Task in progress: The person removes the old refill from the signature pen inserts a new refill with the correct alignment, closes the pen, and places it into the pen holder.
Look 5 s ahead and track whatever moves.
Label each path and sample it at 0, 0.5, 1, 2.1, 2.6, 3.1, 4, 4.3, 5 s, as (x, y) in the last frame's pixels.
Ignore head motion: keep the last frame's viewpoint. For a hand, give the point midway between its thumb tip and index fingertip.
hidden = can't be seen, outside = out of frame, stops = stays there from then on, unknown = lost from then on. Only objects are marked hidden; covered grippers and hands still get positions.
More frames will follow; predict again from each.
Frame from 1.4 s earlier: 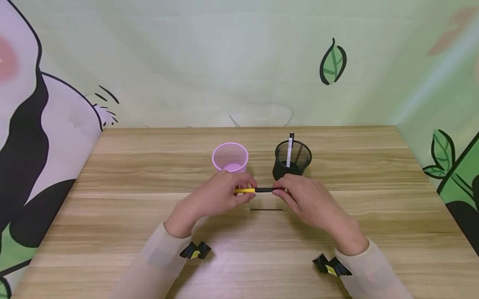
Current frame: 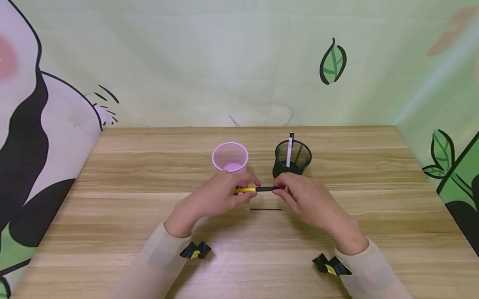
right hand: (268, 186) (268, 187) (269, 188) (268, 187) (269, 187) (268, 187) (269, 187) (272, 189) (279, 185)

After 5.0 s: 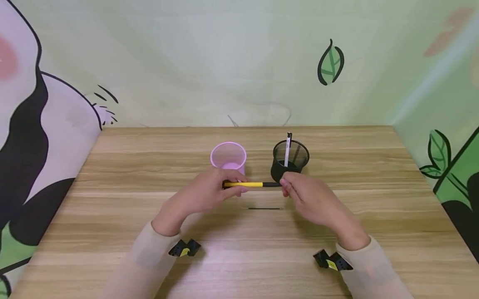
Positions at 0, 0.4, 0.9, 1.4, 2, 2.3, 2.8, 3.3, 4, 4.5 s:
yellow and black pen: (257, 184) (261, 171) (276, 152) (293, 138) (301, 138) (300, 145) (296, 153) (292, 160) stops
left hand: (244, 187) (239, 167) (259, 141) (286, 121) (299, 119) (298, 127) (294, 138) (291, 146) stops
right hand: (277, 185) (281, 179) (282, 165) (287, 150) (290, 143) (291, 141) (289, 148) (289, 155) stops

